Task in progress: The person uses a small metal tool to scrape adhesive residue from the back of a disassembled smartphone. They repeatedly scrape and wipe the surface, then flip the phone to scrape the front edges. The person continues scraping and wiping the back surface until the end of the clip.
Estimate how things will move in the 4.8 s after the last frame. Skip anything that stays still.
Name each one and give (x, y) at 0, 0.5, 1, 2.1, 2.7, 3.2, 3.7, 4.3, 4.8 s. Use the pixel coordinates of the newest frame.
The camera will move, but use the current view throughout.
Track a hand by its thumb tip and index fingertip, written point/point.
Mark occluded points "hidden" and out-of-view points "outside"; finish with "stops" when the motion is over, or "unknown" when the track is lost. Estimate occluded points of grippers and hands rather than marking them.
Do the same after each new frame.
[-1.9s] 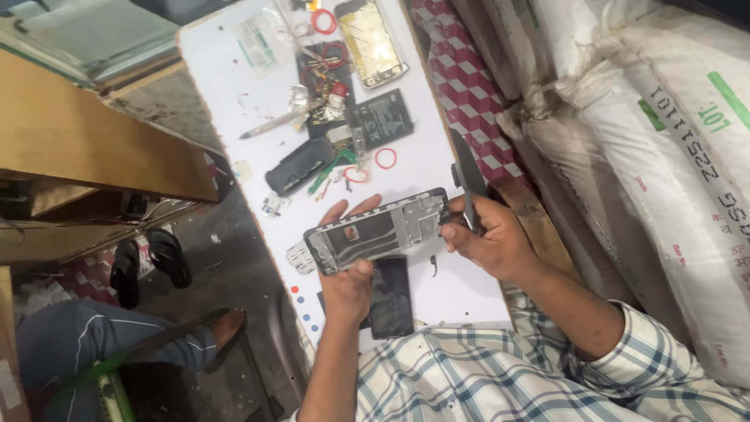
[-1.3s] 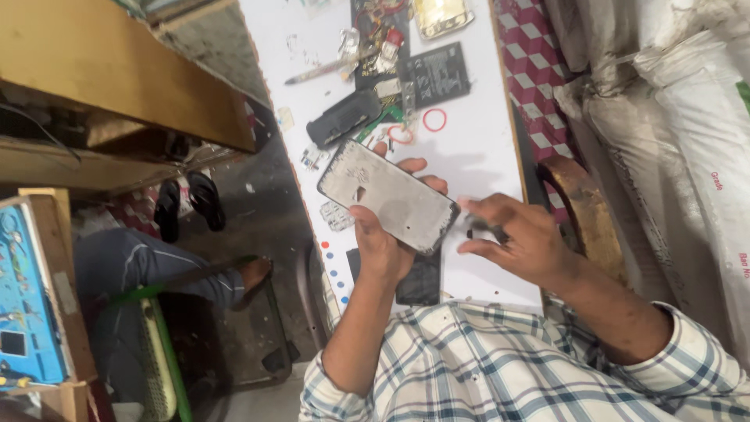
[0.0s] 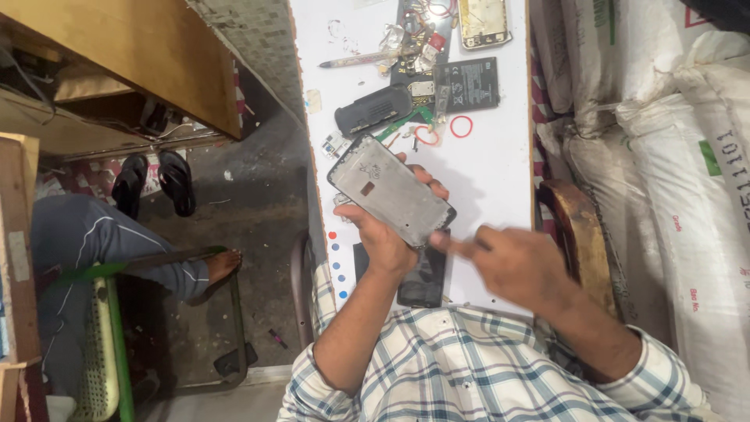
gray smartphone frame: (391, 191) (402, 192) (422, 190) (449, 201) (446, 199) (460, 207) (459, 199) (460, 206) (437, 190)
metal scraper with white handle end: (478, 245) (496, 226) (471, 222) hidden hidden (502, 189) hidden hidden (506, 219)
left hand: (333, 209)/(401, 159) (347, 199)/(418, 161) (380, 198)/(441, 166) (405, 188)/(455, 173) (407, 189)/(462, 172) (404, 198)/(469, 166) (402, 197)/(474, 169) (414, 200)/(481, 180) (392, 186)/(456, 163)
right hand: (478, 250)/(433, 237) (479, 231)/(453, 210) (461, 223)/(424, 206) (488, 188)/(464, 150) (484, 205)/(449, 176) (484, 198)/(451, 172) (488, 230)/(452, 218) (497, 218)/(489, 209) (481, 233)/(464, 207)

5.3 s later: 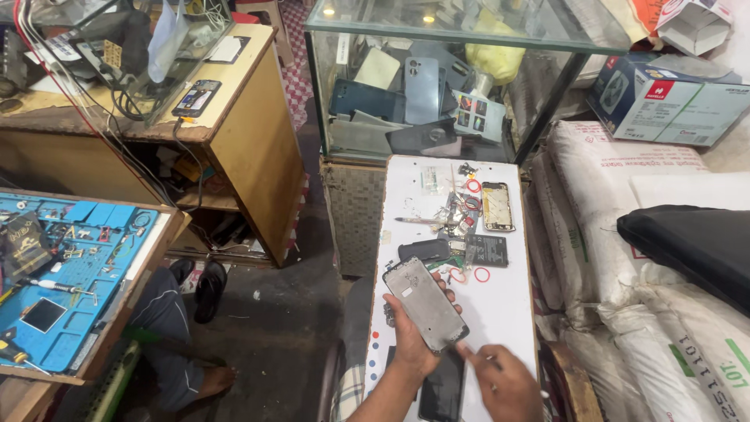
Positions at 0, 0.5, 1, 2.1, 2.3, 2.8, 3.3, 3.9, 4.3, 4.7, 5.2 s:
metal scraper with white handle end: (496, 363) (495, 370) (513, 354) (522, 347) (525, 346) (520, 350) (510, 355) (514, 348) (525, 336) (518, 352) (528, 342)
left hand: (381, 293)/(434, 276) (382, 300)/(436, 275) (384, 301)/(443, 284) (431, 319)/(445, 286) (440, 324)/(449, 287) (439, 322)/(446, 286) (443, 325)/(452, 288) (434, 321)/(452, 288) (407, 326)/(447, 285) (407, 328)/(450, 287) (407, 320)/(450, 286)
right hand: (473, 361)/(461, 349) (475, 364)/(457, 350) (481, 356)/(478, 349) (488, 345)/(491, 345) (493, 343)/(495, 340) (490, 355)/(485, 348) (482, 352)/(484, 345) (482, 346)/(487, 343) (492, 334)/(497, 333) (484, 349)/(488, 346) (495, 339)/(498, 333)

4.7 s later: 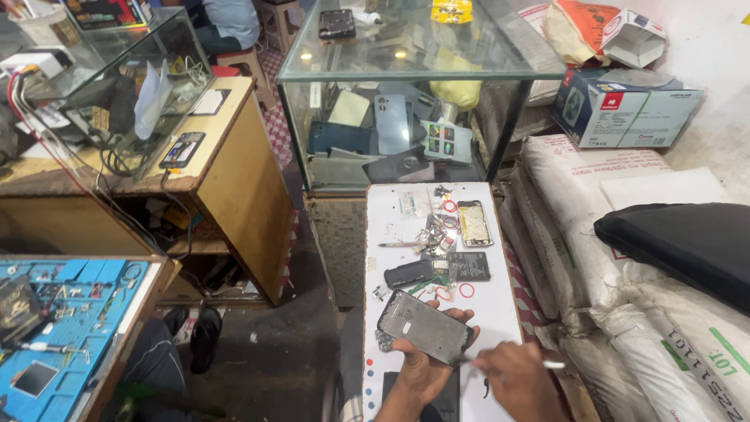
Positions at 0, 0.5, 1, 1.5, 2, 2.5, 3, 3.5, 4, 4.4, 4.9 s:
metal scraper with white handle end: (512, 363) (521, 353) (508, 371) (501, 371) (511, 357) (507, 358) (502, 355) (511, 366) (512, 362) (499, 376) (514, 361)
left hand: (398, 349)/(437, 305) (398, 342)/(437, 304) (392, 344)/(436, 306) (393, 344)/(436, 305) (393, 348)/(435, 308) (391, 350)/(436, 309) (392, 350)/(436, 311) (392, 353)/(437, 315) (392, 355)/(439, 320) stops
right hand: (479, 363)/(482, 361) (489, 352)/(491, 347) (475, 369)/(475, 360) (470, 369)/(471, 362) (481, 357)/(483, 352) (477, 365)/(478, 361) (473, 363)/(480, 356) (483, 372)/(477, 368) (476, 368)/(483, 363) (471, 378)/(476, 369) (482, 364)/(485, 358)

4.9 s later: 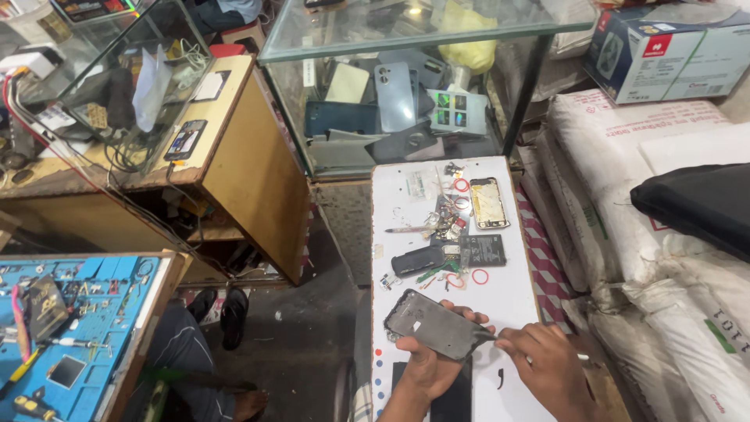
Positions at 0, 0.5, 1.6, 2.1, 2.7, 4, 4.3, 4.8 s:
gray smartphone frame: (434, 325) (437, 327) (441, 323) (429, 317) (430, 321) (427, 317) (426, 316) (420, 319)
metal scraper with white handle end: (532, 347) (507, 366) (518, 345) (518, 353) (519, 361) (513, 355) (509, 355) (501, 353)
left hand: (402, 350)/(452, 308) (404, 348)/(454, 308) (400, 337)/(456, 302) (388, 332)/(443, 297) (391, 334)/(443, 299) (385, 326)/(443, 296) (381, 326)/(441, 294) (374, 327)/(434, 293)
right hand: (497, 349)/(500, 342) (483, 366)/(486, 354) (506, 351)/(500, 345) (487, 365)/(456, 346) (495, 357)/(467, 335) (489, 356)/(460, 335) (488, 354)/(465, 329) (488, 356)/(468, 338)

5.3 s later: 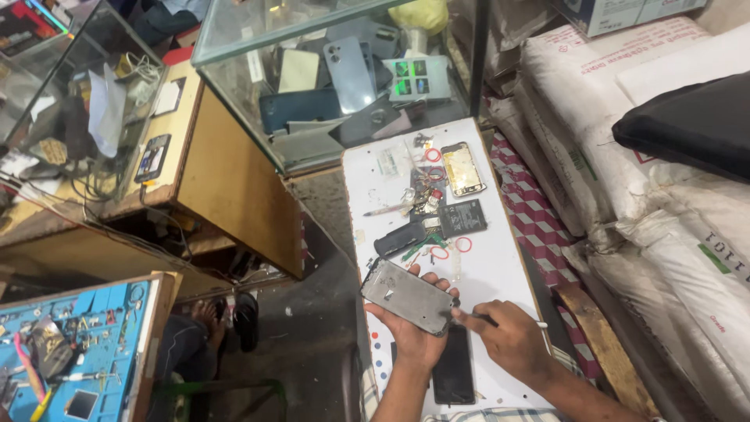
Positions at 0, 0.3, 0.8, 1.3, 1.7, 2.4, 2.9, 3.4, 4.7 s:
gray smartphone frame: (408, 297) (410, 298) (415, 294) (413, 291) (411, 291) (407, 288) (413, 288) (436, 293) (435, 298)
metal scraper with white handle end: (495, 320) (498, 320) (501, 316) (498, 312) (500, 311) (495, 307) (516, 298) (505, 305) (506, 315)
left hand: (364, 306)/(416, 270) (364, 304)/(418, 272) (371, 297)/(427, 266) (371, 299)/(427, 265) (368, 298)/(422, 267) (365, 296)/(423, 267) (373, 299)/(427, 267) (396, 299)/(456, 271) (404, 318)/(446, 266)
right hand: (478, 323)/(452, 310) (479, 324)/(453, 308) (481, 320)/(458, 301) (482, 318)/(454, 307) (480, 317)/(455, 310) (469, 319)/(443, 317) (487, 310)/(464, 297) (486, 323)/(458, 315) (486, 322)/(464, 311)

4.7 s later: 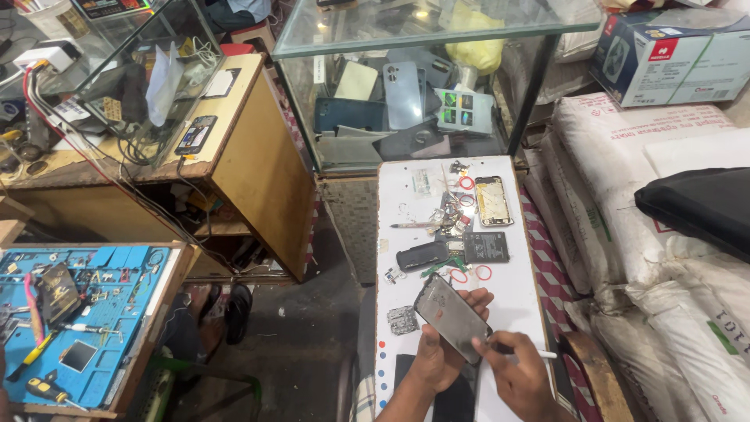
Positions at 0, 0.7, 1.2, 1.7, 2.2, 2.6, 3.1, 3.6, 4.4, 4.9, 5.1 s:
gray smartphone frame: (452, 319) (447, 315) (442, 316) (457, 317) (455, 319) (442, 313) (439, 312) (442, 311) (470, 293) (463, 313) (458, 311)
metal scraper with white handle end: (517, 351) (518, 350) (525, 347) (535, 341) (521, 354) (524, 353) (526, 347) (525, 346) (526, 332) (526, 325) (536, 336)
left hand: (421, 332)/(466, 290) (412, 325)/(461, 287) (409, 334)/(457, 294) (430, 332)/(464, 291) (423, 327)/(466, 292) (407, 321)/(450, 283) (398, 314)/(449, 281) (403, 314)/(456, 282) (441, 305)/(486, 293) (437, 311)/(479, 293) (417, 301)/(478, 288)
right hand: (494, 355)/(475, 338) (493, 351)/(473, 335) (496, 352)/(478, 331) (502, 343)/(484, 318) (493, 354)/(478, 340) (494, 352)/(474, 337) (496, 349)/(479, 329) (495, 349)/(477, 330) (490, 301)/(475, 289) (505, 319)/(491, 306) (511, 335)/(497, 318)

